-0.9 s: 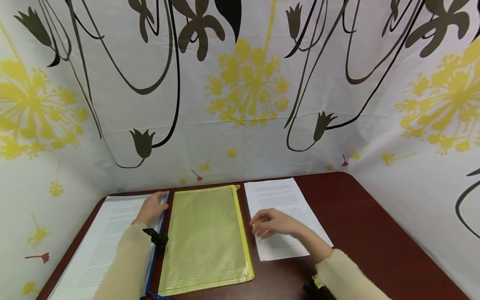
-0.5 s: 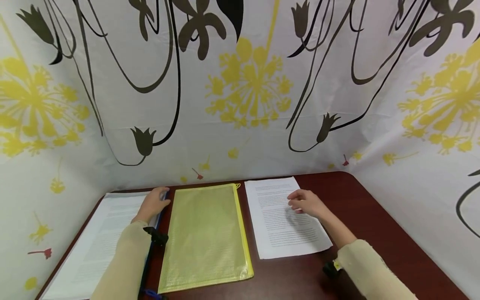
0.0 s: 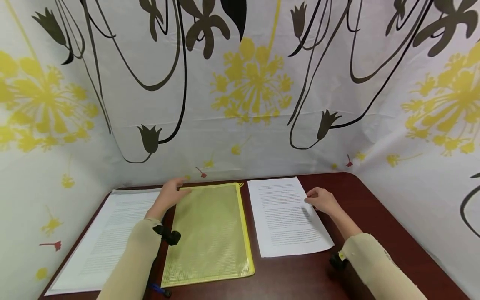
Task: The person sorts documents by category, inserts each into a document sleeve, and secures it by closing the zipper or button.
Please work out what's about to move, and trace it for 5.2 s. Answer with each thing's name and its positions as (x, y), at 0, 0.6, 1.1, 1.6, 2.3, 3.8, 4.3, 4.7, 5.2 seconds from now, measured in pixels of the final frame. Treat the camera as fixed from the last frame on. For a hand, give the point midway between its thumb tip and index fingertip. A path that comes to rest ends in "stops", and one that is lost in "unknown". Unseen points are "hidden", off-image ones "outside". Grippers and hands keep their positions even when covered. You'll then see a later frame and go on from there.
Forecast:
white printed document: (287, 215) (286, 214) (288, 215) (293, 208) (291, 218) (239, 219) (222, 225) (210, 228) (206, 228)
left hand: (194, 184) (235, 199) (249, 219) (246, 219) (241, 212) (244, 211) (246, 211) (244, 208) (239, 210)
right hand: (312, 198) (315, 206) (317, 204) (322, 196) (315, 202) (265, 212) (251, 217) (243, 219) (248, 202)

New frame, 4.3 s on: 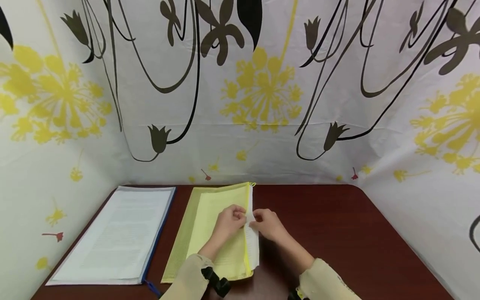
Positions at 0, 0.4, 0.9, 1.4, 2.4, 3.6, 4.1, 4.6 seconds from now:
white printed document: (224, 229) (212, 231) stops
left hand: (249, 216) (247, 214) (242, 214) (243, 217) (243, 225) (248, 195) stops
right hand: (254, 223) (246, 225) (251, 208) (252, 192) (260, 195) (261, 200) (258, 204) (261, 214)

